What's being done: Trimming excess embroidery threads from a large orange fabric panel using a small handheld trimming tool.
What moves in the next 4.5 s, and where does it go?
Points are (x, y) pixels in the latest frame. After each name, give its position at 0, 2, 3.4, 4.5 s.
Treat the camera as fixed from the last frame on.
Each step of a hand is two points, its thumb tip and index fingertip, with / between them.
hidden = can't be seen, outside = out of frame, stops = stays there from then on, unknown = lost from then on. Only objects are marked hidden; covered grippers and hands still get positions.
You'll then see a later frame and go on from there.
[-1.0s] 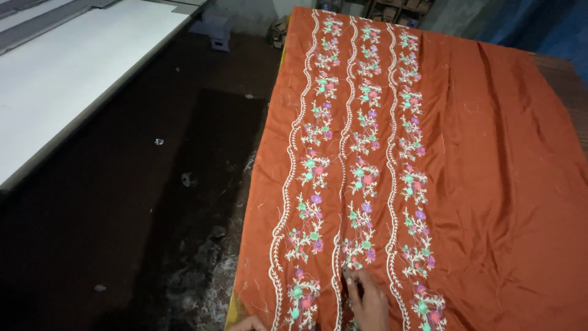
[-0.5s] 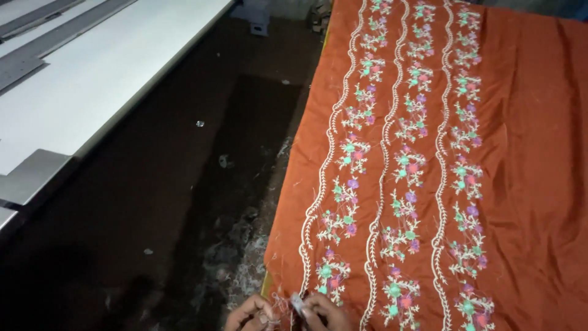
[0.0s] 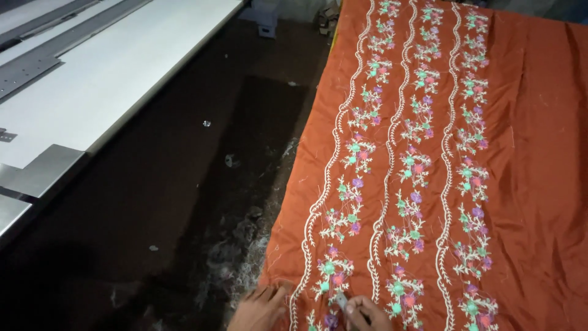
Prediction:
small metal thread snips: hidden hidden (340, 205) (359, 235)
orange embroidered fabric panel: (441, 161) (455, 160) (453, 142) (452, 143)
tuft of trimmed threads: hidden (281, 247) (311, 214) (310, 240)
left hand: (283, 307)/(284, 287) (317, 218)/(322, 216) (317, 194)/(317, 197) (316, 239)/(314, 237)

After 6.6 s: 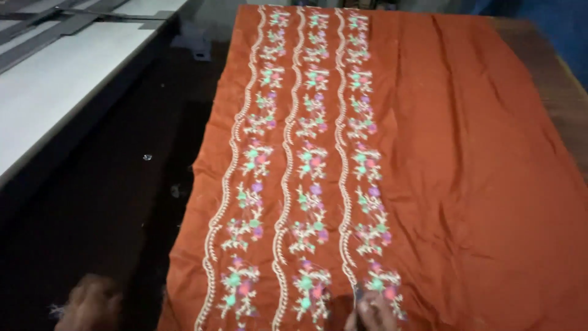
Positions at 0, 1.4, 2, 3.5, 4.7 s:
small metal thread snips: (359, 296) (415, 241) (372, 201) (373, 199) (353, 213)
orange embroidered fabric panel: (363, 156) (372, 147) (356, 145) (356, 143) (352, 140)
left hand: (118, 301)/(115, 286) (349, 252)/(354, 246) (353, 250)/(351, 245) (361, 240)/(361, 240) (356, 242)/(358, 246)
right hand: (364, 305)/(357, 309) (406, 241)/(402, 248) (374, 207)/(372, 208) (375, 198)/(368, 202) (355, 215)/(351, 215)

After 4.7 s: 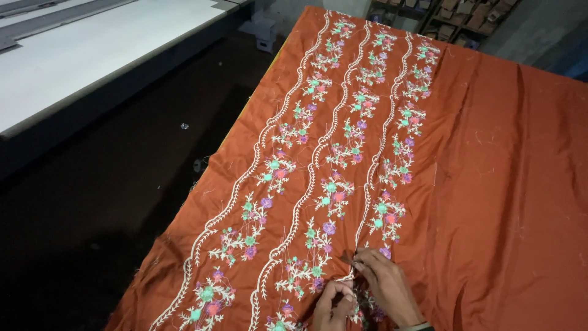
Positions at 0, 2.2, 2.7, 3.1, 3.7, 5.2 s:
small metal thread snips: (356, 260) (359, 274) (387, 285) (346, 287) (363, 264) (385, 285)
orange embroidered fabric panel: (381, 179) (381, 176) (385, 183) (384, 191) (387, 185) (394, 192)
left hand: (349, 294)/(350, 299) (354, 308)/(351, 311) (342, 284)/(341, 279) (326, 271)/(328, 270) (323, 290)/(329, 289) (338, 309)/(341, 305)
right hand: (358, 264)/(354, 261) (376, 284)/(360, 268) (396, 295)/(393, 282) (352, 297)/(351, 289) (368, 274)/(366, 265) (392, 296)/(389, 295)

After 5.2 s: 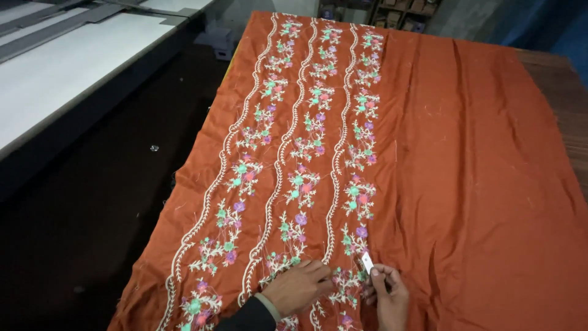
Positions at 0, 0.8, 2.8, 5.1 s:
small metal thread snips: (367, 263) (366, 263) (382, 248) (270, 263)
left hand: (326, 294)/(329, 290) (319, 296)/(334, 292) outside unknown
right hand: (376, 271)/(373, 271) (374, 271)/(371, 270) (390, 252)/(389, 251) (278, 262)/(274, 269)

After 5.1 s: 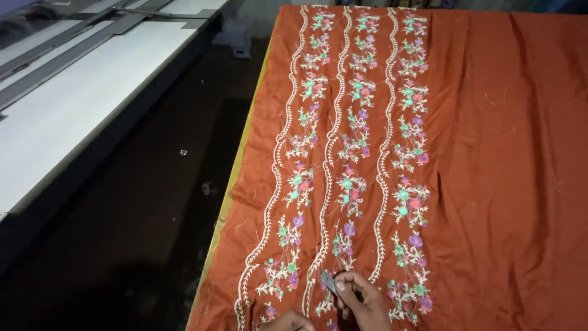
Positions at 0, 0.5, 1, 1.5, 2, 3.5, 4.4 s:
small metal thread snips: (329, 282) (345, 270) (372, 252) (360, 280) (348, 282) (323, 293) (502, 283)
orange embroidered fabric panel: hidden hidden (408, 172) (408, 172) (407, 172) (407, 177) (421, 177)
tuft of trimmed threads: hidden hidden (302, 317) hidden hidden hidden (64, 243)
right hand: (338, 282)/(334, 289) (355, 275)/(348, 279) (383, 255)/(376, 259) (372, 287)/(362, 283) (350, 289)/(349, 284) (333, 306)/(330, 309) (506, 292)/(504, 291)

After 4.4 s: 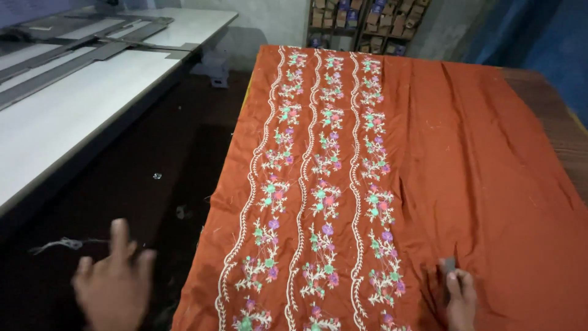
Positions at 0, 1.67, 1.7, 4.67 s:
small metal thread snips: (448, 269) outside (379, 327) (289, 292)
orange embroidered fabric panel: (381, 188) (369, 204) (369, 203) (349, 180)
left hand: (148, 256)/(128, 227) outside/(263, 327) outside/(268, 328) (231, 282)/(240, 279)
right hand: (451, 276)/(451, 276) outside outside (294, 300)/(288, 294)

